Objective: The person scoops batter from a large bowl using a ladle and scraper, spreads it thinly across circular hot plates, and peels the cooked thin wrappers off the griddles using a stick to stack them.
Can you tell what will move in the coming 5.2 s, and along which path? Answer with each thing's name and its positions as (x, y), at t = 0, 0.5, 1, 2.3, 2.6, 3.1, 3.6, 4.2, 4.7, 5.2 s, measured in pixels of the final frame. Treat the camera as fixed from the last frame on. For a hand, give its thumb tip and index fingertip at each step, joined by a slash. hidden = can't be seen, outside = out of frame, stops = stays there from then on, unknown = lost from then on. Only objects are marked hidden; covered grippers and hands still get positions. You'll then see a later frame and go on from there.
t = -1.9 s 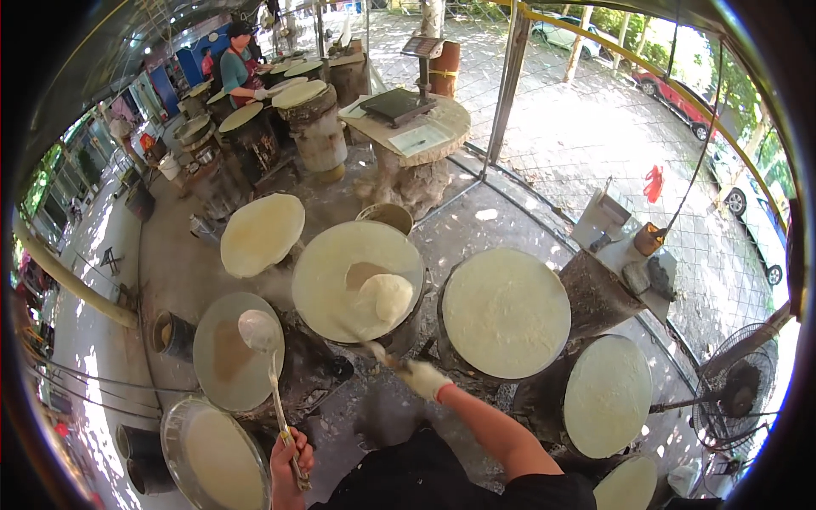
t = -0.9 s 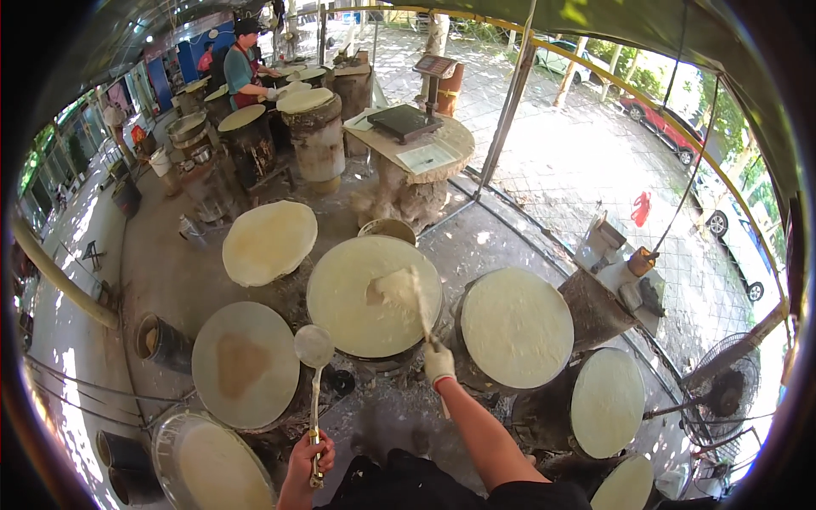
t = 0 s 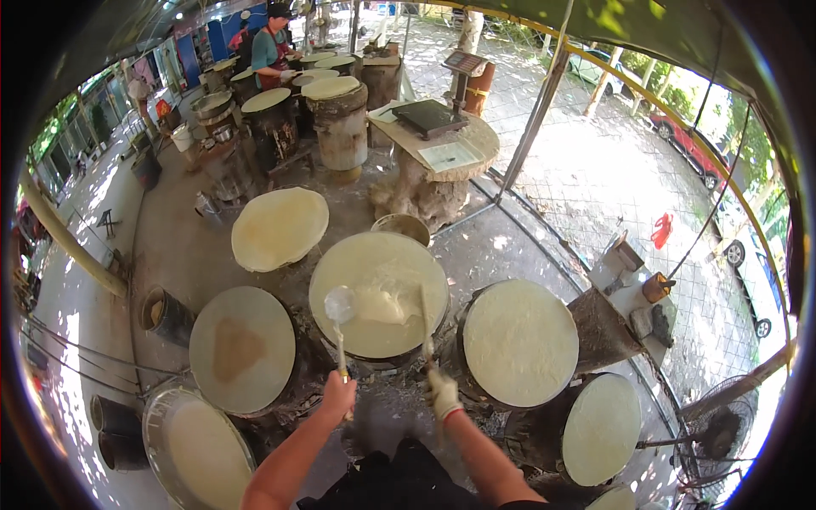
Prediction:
long-handled metal ladle: (340, 344) (335, 350) (234, 349) (199, 346) (195, 356) (172, 371) (178, 411) (221, 426) (244, 433) (224, 434)
long wooden spreader stick: (427, 344) (406, 349) (363, 346) (247, 339) (241, 343) (264, 335) (231, 348) (256, 347) (250, 348) (274, 386)
left hand: (356, 381)/(349, 383) (334, 393)/(331, 398) (256, 403)/(256, 401) (195, 385)/(190, 364) (188, 399)/(185, 377) (186, 413)/(180, 404) (202, 432)/(203, 432) (247, 459)/(242, 460) (272, 478)/(265, 475) (248, 485)/(240, 478)
right hand: (428, 368)/(423, 369) (411, 357)/(409, 349) (370, 366)/(370, 355) (259, 356)/(263, 354) (253, 357)/(259, 356) (258, 346)/(264, 343) (249, 347)/(254, 349) (271, 339)/(276, 345) (264, 344)/(272, 347) (293, 393)/(296, 394)

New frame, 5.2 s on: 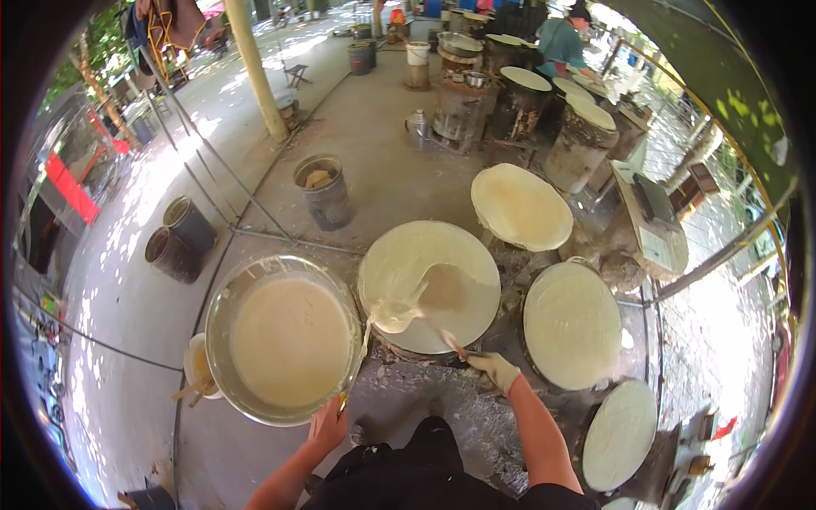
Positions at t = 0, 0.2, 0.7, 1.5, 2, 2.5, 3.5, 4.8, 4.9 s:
long-handled metal ladle: (363, 351) (320, 338) (235, 363) (310, 390) (354, 384) (341, 376) (370, 373) (385, 363) (377, 375)
long wooden spreader stick: (451, 343) (408, 369) (383, 359) (463, 351) (454, 383) (482, 337) (461, 316) (451, 355) (435, 365)
left hand: (346, 412)/(341, 399) (312, 407)/(309, 397) (241, 416)/(245, 412) (325, 445)/(328, 433) (366, 445)/(367, 430) (345, 434)/(349, 420) (371, 423)/(372, 415) (384, 402)/(389, 402) (376, 405)/(383, 404)
right hand: (468, 362)/(465, 363) (412, 384)/(409, 385) (375, 373)/(372, 375) (466, 384)/(463, 386) (470, 402)/(470, 402) (478, 350)/(480, 341) (475, 333)/(477, 329) (459, 370)/(457, 362) (449, 379)/(448, 370)

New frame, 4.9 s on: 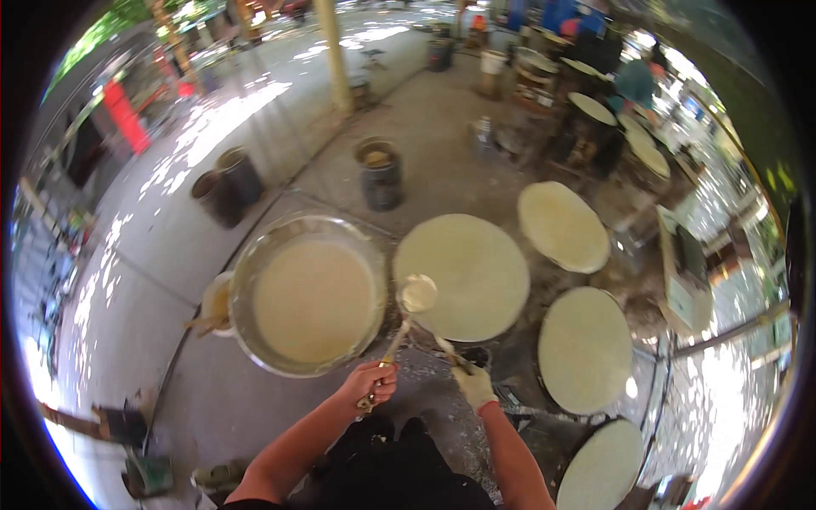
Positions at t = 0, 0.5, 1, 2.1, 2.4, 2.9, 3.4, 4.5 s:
long-handled metal ladle: (396, 340) (284, 338) (278, 346) (278, 346) (278, 346) hidden hidden hidden
long wooden spreader stick: (450, 352) (444, 364) (451, 462) outside outside outside outside outside
left hand: (388, 367)/(394, 368) (280, 368)/(279, 360) (321, 380)/(323, 378) outside (369, 502)/(376, 498) (317, 508)/(321, 500) (350, 503)/(349, 501) outside
right hand: (460, 368)/(461, 360) (436, 393)/(438, 386) (426, 477)/(435, 473) outside outside outside outside outside

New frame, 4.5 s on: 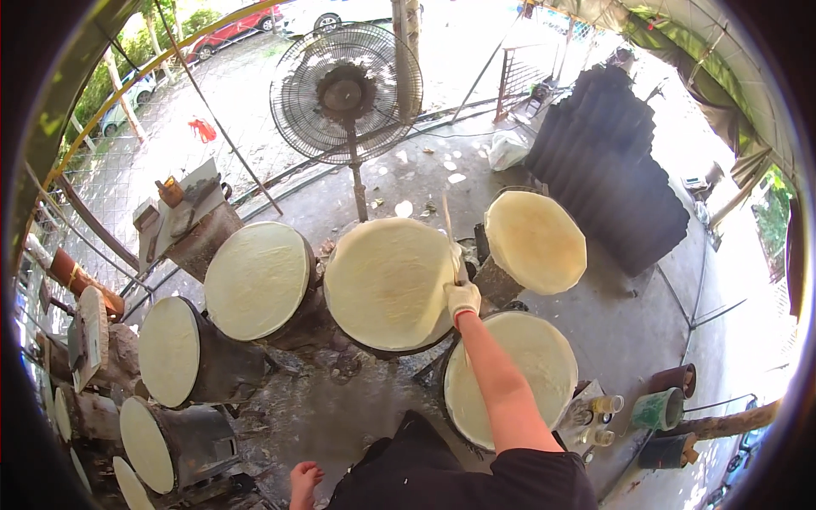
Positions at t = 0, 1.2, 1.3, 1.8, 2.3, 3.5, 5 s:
long wooden spreader stick: (456, 261) (565, 438) (542, 443) (557, 442) (566, 417) (568, 411) (588, 178)
thin round wrapper: (391, 283) (512, 385) (512, 385) (512, 385) (512, 385) (509, 382) (566, 249)
left hand: (315, 469)/(315, 465) (309, 449)/(312, 445) (310, 448)/(313, 444) (307, 449)/(310, 446) (302, 452)/(305, 448) (303, 448)/(306, 445) (323, 451)/(323, 446)
right hand: (446, 284)/(454, 286) (551, 440)/(545, 442) (533, 445)/(528, 444) (544, 438)/(548, 435) (554, 424)/(560, 418) (553, 418)/(553, 416) (603, 217)/(599, 208)

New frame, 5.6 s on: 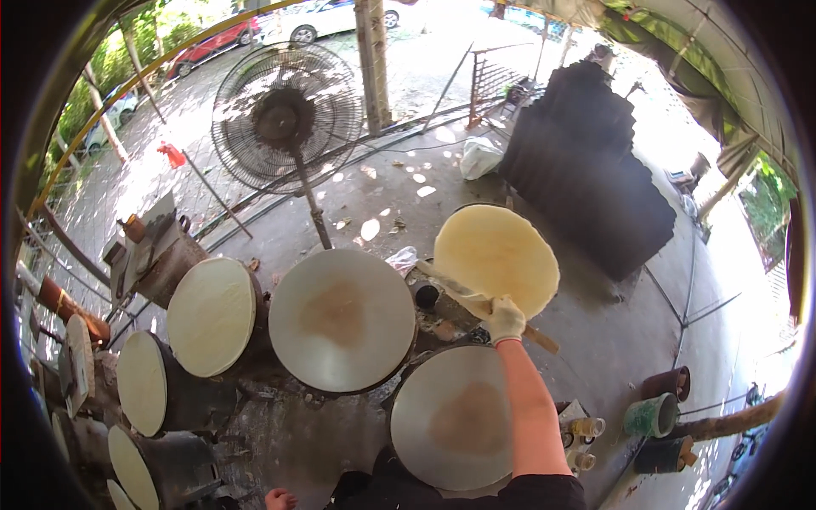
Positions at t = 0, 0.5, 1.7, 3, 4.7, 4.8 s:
long-handled metal ladle: hidden outside hidden hidden (483, 412) (481, 409)
long wooden spreader stick: (479, 303) (321, 406) outside hidden (501, 442) (504, 446)
left hand: (291, 493)/(290, 488) outside outside unknown
right hand: (493, 309)/(493, 306) (345, 420)/(328, 400) outside unknown

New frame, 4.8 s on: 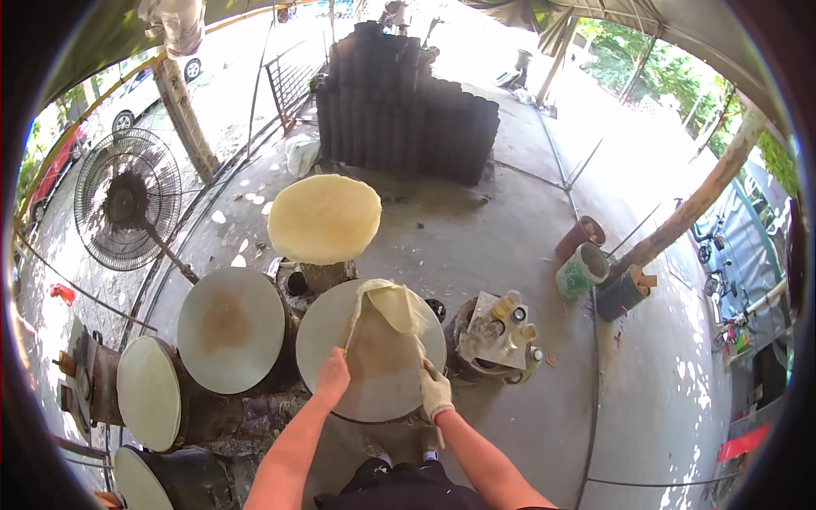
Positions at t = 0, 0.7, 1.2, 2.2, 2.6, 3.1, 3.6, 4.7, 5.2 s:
long-handled metal ladle: (356, 323) (312, 337) (306, 357) (282, 401) (307, 429) (354, 446) (364, 448) outside outside
long wooden spreader stick: (421, 353) (424, 361) (375, 343) (369, 340) (374, 342) (376, 372) (422, 355) (385, 434) (420, 426)
left hand: (344, 362)/(339, 358) (295, 377)/(296, 355) (282, 403)/(284, 381) (317, 439)/(316, 443) (345, 463)/(343, 467) (382, 492)/(374, 492) (382, 496)/(374, 494) outside outside
right hand: (423, 375)/(424, 367) (413, 363)/(412, 357) (394, 364)/(394, 357) (397, 348)/(394, 345) (392, 343)/(391, 345) (404, 354)/(401, 355) (427, 369)/(422, 370) (380, 444)/(379, 441) (427, 443)/(424, 437)

